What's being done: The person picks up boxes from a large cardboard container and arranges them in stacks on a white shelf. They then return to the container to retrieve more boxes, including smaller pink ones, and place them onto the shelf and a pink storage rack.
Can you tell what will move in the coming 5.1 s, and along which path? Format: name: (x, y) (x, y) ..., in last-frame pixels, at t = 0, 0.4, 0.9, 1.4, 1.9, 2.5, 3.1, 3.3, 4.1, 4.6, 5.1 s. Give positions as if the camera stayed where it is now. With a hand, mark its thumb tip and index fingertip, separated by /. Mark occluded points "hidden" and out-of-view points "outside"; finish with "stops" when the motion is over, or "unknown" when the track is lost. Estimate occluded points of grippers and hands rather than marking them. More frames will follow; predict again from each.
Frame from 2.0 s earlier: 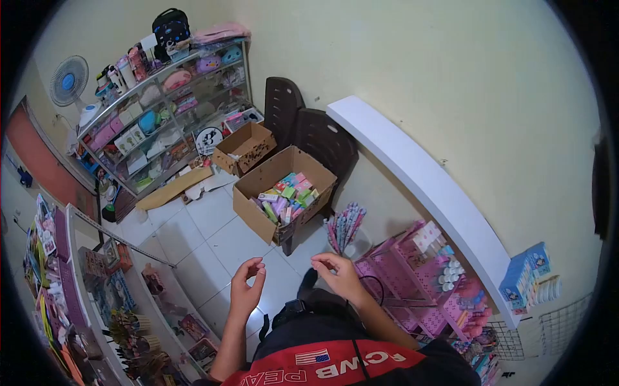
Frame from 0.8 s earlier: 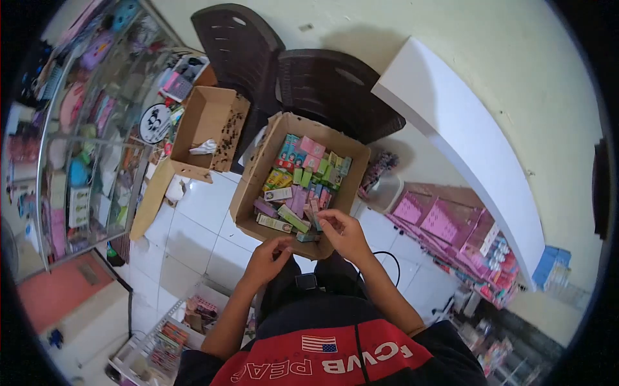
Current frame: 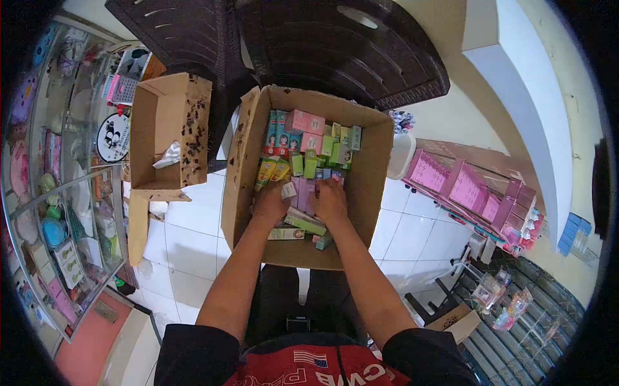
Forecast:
white and purple carton: (287, 191) (288, 193) (283, 191) (279, 192) (282, 204) (290, 217) (285, 190) (287, 189) (269, 170) stops
white and purple carton: (306, 195) (304, 193) (311, 192) (315, 200) (332, 209) (356, 222) (308, 205) (310, 202) stops
pink and blue box: (306, 123) (306, 123) (306, 123) (306, 123) (306, 123) (306, 123) (306, 123) (306, 123) (292, 121) (288, 122) (279, 133)
left hand: (289, 198)/(286, 181) (292, 200)/(288, 182) (291, 197)/(283, 181) (295, 196)/(282, 182) (285, 203)/(282, 189) (303, 230)/(293, 211) (287, 193)/(279, 181) (290, 192)/(279, 178) (267, 186)/(268, 179) (272, 178)/(272, 173) (275, 170)/(272, 163)
right hand: (312, 194)/(319, 183) (306, 193)/(317, 178) (305, 200)/(316, 186) (318, 196)/(325, 184) (337, 219)/(341, 197) (357, 219)/(360, 199) (306, 195)/(316, 181) (311, 191)/(320, 179) (287, 138)/(296, 113) (287, 131)/(293, 116) (289, 134)/(292, 119)

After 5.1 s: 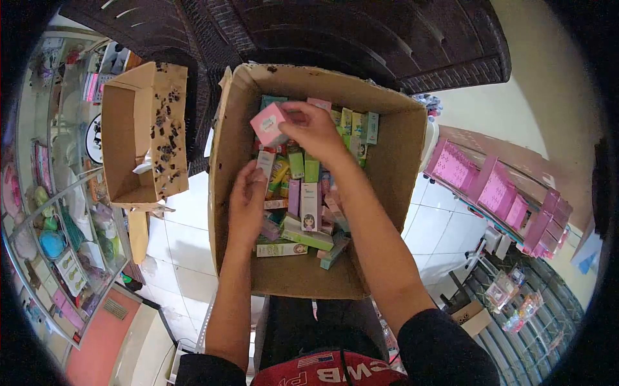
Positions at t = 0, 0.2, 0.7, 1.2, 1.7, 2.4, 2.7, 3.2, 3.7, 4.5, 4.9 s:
pink and blue box: (271, 124) (276, 152) (273, 172) (266, 198) (257, 241) outside outside (504, 375) (535, 347) hidden hidden
pink and blue box: (319, 104) (319, 104) (319, 104) (312, 107) (361, 272) hidden hidden outside (519, 378) hidden hidden
left hand: (264, 178)/(262, 167) (267, 157)/(256, 144) (271, 173)/(264, 165) (235, 187)/(267, 187) (210, 242)/(247, 213) outside outside outside/(518, 368) (526, 361)/(546, 340) unknown
right hand: (281, 128)/(286, 107) (291, 152)/(286, 132) (313, 129)/(325, 117) (298, 123)/(318, 98) (372, 232)/(359, 203) outside outside outside/(500, 381) (512, 368)/(523, 356) (566, 310)/(570, 298) unknown

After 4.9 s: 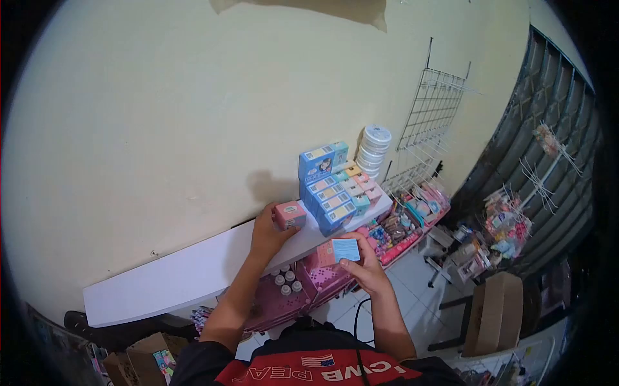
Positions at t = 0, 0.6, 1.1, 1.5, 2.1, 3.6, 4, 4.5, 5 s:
pink and blue box: (290, 215) (293, 207) (293, 201) stops
pink and blue box: (339, 252) (347, 227) (332, 216) (306, 219) (294, 221) (295, 234) (291, 234) (292, 227) (279, 237)
left hand: (298, 231)/(280, 206) (302, 220)/(283, 195) (296, 215)/(284, 198) (302, 233)/(289, 203) (296, 239)/(285, 210) (287, 234)/(278, 222) (300, 251)/(286, 219) (299, 241)/(283, 232) (283, 253)/(267, 236)
right hand: (339, 262)/(343, 237) (351, 241)/(346, 210) (331, 237)/(330, 201) (306, 241)/(308, 206) (311, 218)/(306, 198) (301, 245)/(294, 219) (306, 243)/(291, 221) (312, 228)/(309, 209) (323, 230)/(321, 217)

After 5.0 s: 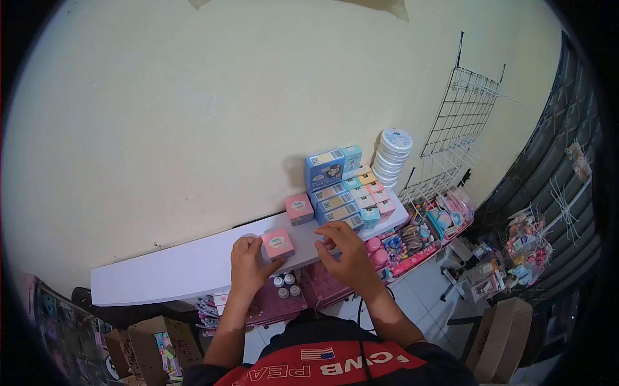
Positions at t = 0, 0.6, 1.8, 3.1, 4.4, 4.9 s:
pink and blue box: (278, 244) (301, 229) stops
left hand: (280, 260)/(265, 242) (303, 247)/(288, 225) (290, 266)/(278, 249) outside outside (148, 370)/(145, 367)
right hand: (319, 247)/(318, 231) (321, 243)/(319, 230) (316, 279)/(312, 269) outside (182, 369)/(189, 372) (155, 360)/(158, 360)

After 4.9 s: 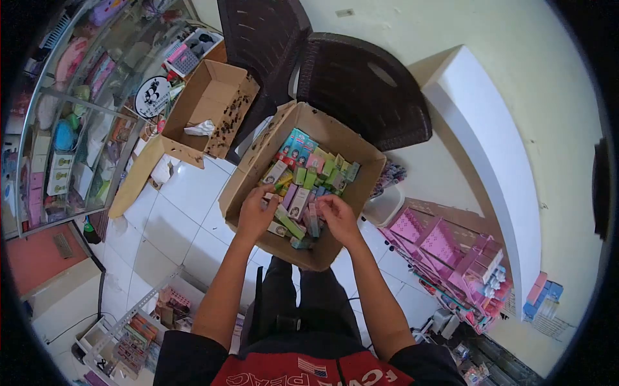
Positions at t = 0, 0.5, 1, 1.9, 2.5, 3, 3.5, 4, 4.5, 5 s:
white and purple carton: (275, 174) (279, 170) (278, 175) (281, 168) (277, 179) (274, 185) (276, 181) (244, 196) (234, 198) (237, 202)
green and white carton: (277, 229) (277, 229) (277, 229) (277, 229) (277, 229) (277, 229) (277, 229) (277, 229) (277, 229) (289, 216)
left hand: (275, 197)/(272, 186) (279, 186)/(271, 170) (284, 186)/(271, 176) (289, 173)/(275, 166) (282, 173)/(273, 173) (272, 184)/(265, 181) (274, 185)/(272, 176) (248, 200)/(241, 188) (234, 201)/(226, 191) (238, 203)/(231, 193)
right hand: (321, 203)/(318, 202) (315, 173)/(314, 170) (332, 209)/(331, 208) (305, 173)/(307, 160) (313, 180)/(310, 166) (313, 164)/(315, 155) (303, 182)/(302, 175) (316, 184)/(316, 179) (266, 216)/(259, 207) (258, 223)/(249, 213)

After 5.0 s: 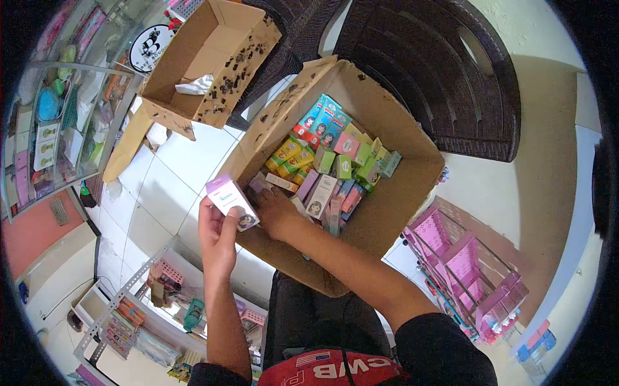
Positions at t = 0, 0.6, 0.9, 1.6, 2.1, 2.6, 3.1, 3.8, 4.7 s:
white and purple carton: (232, 203) (295, 166) (292, 153) (292, 153) (292, 153) (292, 153) (292, 153) hidden hidden
green and white carton: (307, 215) (338, 208) (349, 196) (353, 197) (358, 198) (357, 212) (396, 261) outside outside
green and white carton: (303, 221) (303, 221) (303, 221) (300, 215) (296, 217) (303, 214) (331, 268) (369, 375) outside
left hand: (232, 209)/(223, 190) (290, 180)/(282, 164) (296, 186)/(282, 169) (291, 212)/(287, 196) (273, 229)/(281, 217) (286, 214)/(278, 193) (313, 245)/(302, 206) (315, 366)/(346, 351) outside
right hand: (262, 218)/(252, 203) (337, 227)/(335, 192) (343, 208)/(349, 171) (347, 199)/(352, 170) (351, 199)/(356, 170) (349, 209)/(349, 183) (390, 256)/(382, 210) outside/(460, 378) outside

